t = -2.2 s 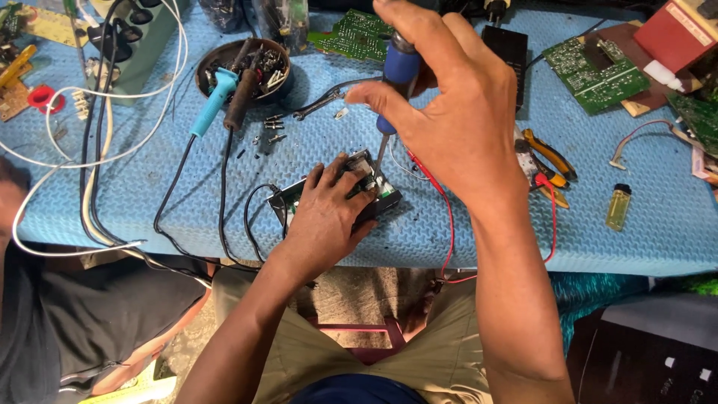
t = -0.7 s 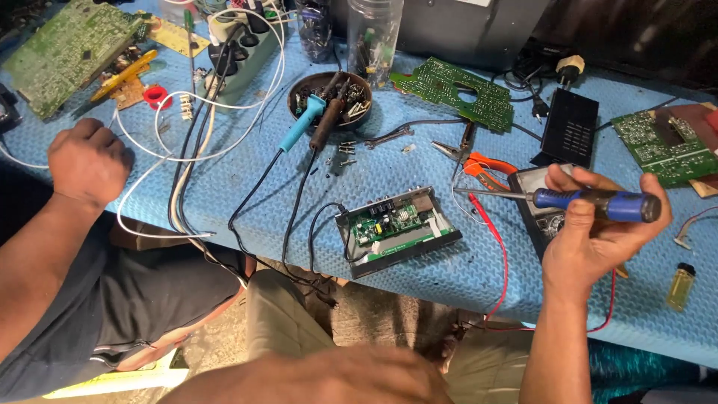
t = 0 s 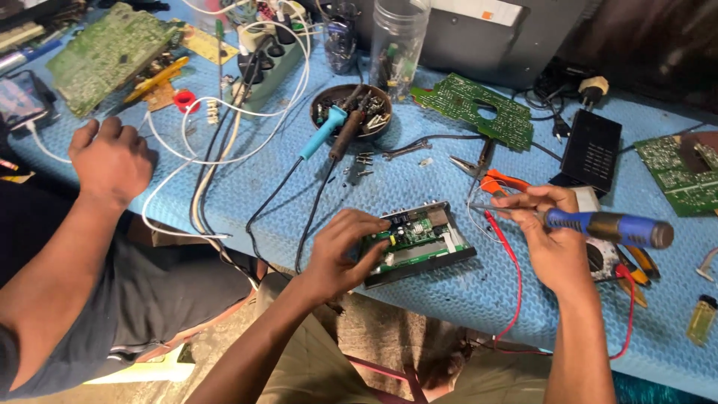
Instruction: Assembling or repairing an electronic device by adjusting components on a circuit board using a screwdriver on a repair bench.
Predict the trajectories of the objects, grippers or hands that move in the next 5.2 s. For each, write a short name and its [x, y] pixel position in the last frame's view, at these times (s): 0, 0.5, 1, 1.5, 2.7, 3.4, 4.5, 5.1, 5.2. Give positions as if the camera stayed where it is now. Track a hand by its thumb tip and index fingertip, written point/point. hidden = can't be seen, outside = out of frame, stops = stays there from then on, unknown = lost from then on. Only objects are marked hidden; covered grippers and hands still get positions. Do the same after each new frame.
blue-handled screwdriver: [578, 221] [587, 212] [575, 200] [553, 166] [495, 66] [491, 83] [466, 97] stops
open black device case with green circuit board: [413, 245] [418, 241] [429, 235] stops
left hand: [151, 165]/[159, 168] [262, 164]/[265, 155] [412, 240]/[411, 221] [406, 227]/[407, 210] [404, 223]/[412, 201] [413, 226]/[416, 201] stops
right hand: [521, 211]/[530, 197] [529, 193]/[542, 191] [521, 185]/[533, 181] [500, 156]/[508, 151] [441, 66]/[447, 59] [445, 78]/[455, 77] [423, 92]/[434, 91] stops

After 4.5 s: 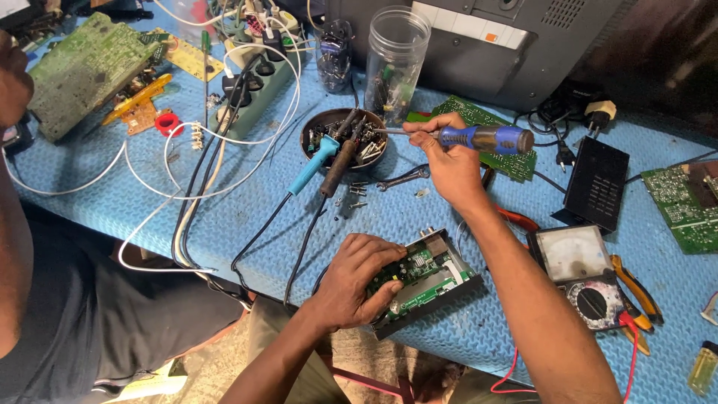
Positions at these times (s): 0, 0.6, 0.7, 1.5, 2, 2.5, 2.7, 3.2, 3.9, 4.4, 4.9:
blue-handled screwdriver: [460, 137] [459, 139] [454, 139] [462, 133] [473, 128] [487, 117] [492, 112] [480, 114] [470, 119] [495, 116] [458, 132]
left hand: [403, 285]/[407, 257] [404, 284]/[407, 256] [404, 284]/[407, 255] [405, 282]/[408, 255] [405, 281]/[408, 255] [400, 275]/[405, 251] [396, 272]/[399, 248] [389, 218]/[375, 200] [391, 209]/[386, 198] [382, 231]/[388, 222] [391, 251]/[392, 249]
right hand: [413, 130]/[426, 128] [410, 131]/[423, 129] [409, 131]/[421, 130] [414, 128]/[426, 127] [429, 119]/[438, 120] [452, 109]/[454, 114] [462, 106]/[459, 114] [446, 124]/[448, 130] [439, 133]/[441, 139] [457, 108]/[467, 110] [417, 125]/[429, 124]

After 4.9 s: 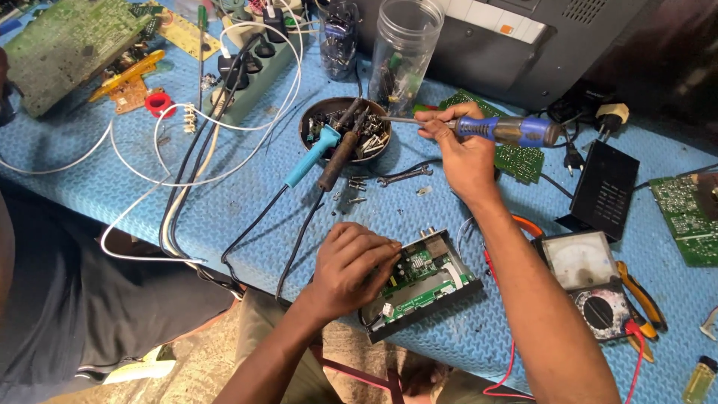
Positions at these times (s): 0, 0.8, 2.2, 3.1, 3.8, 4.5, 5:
blue-handled screwdriver: [473, 128] [476, 124] [472, 123] [484, 117] [499, 114] [506, 111] [511, 109]
left hand: [398, 252]/[399, 251] [403, 256]/[404, 251] [403, 254]/[404, 251] [402, 246]/[403, 236] [378, 98]/[391, 88] [367, 105]/[389, 96] [388, 112]/[398, 92]
right hand: [430, 118]/[442, 118] [430, 112]/[444, 112] [424, 113]/[439, 115] [438, 108]/[451, 109] [454, 100]/[469, 106] [464, 97]/[476, 103] [469, 95]/[481, 101]

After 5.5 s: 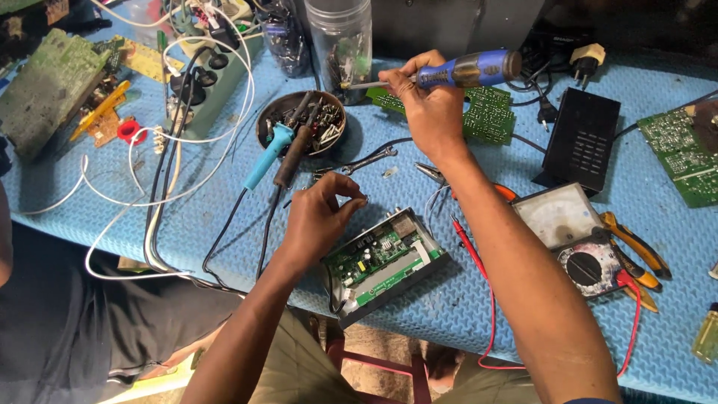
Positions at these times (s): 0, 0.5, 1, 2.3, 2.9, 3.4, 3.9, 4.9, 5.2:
blue-handled screwdriver: [433, 76] [433, 75] [428, 76] [408, 95] [402, 100] [402, 97] [394, 101] [390, 106] [392, 111]
left hand: [363, 203]/[356, 194] [350, 200]/[354, 197] [329, 228]/[326, 222] [329, 236]/[324, 223] [329, 235]/[325, 222] [329, 234]/[325, 220] [328, 235]/[324, 221] [311, 224]/[306, 213] [310, 224]/[307, 214]
right hand: [391, 72]/[402, 76] [386, 71]/[401, 76] [381, 76]/[393, 78] [362, 96]/[375, 92] [357, 99]/[371, 97] [354, 100]/[370, 97] [344, 105]/[361, 103] stops

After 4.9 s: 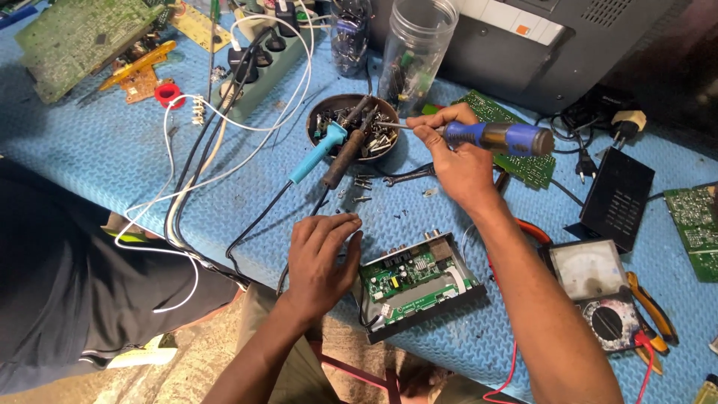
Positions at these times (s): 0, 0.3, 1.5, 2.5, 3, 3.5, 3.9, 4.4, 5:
blue-handled screwdriver: [466, 134] [464, 138] [451, 144] [458, 139] [476, 130] [472, 131] stops
right hand: [415, 125]/[432, 126] [416, 125]/[432, 127] [403, 131]/[418, 134] [409, 127]/[423, 130] [426, 114]/[441, 120] [421, 122]/[437, 123] stops

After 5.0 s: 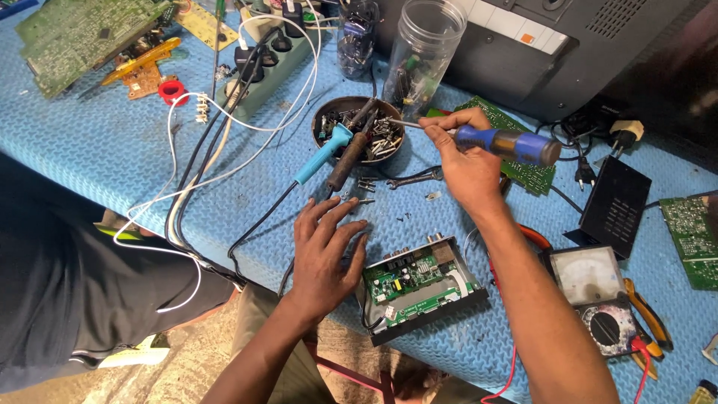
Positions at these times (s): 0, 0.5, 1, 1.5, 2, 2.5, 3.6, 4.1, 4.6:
blue-handled screwdriver: [475, 137] [486, 129] [499, 126] [518, 119] [524, 119] [525, 119] [531, 116] [592, 109] outside
left hand: [365, 236]/[367, 226] [365, 235]/[367, 225] [360, 194]/[371, 184] [389, 117]/[398, 111] [389, 116]/[392, 114] [390, 118]/[396, 119] [412, 207]/[415, 221] [395, 312]/[405, 254] [359, 332]/[388, 261]
right hand: [426, 124]/[442, 127] [435, 118]/[450, 121] [452, 109]/[468, 116] [478, 102]/[490, 108] [488, 101]/[497, 107] [487, 102]/[497, 107] [494, 98]/[506, 104] [526, 84]/[542, 91] outside/[707, 300]

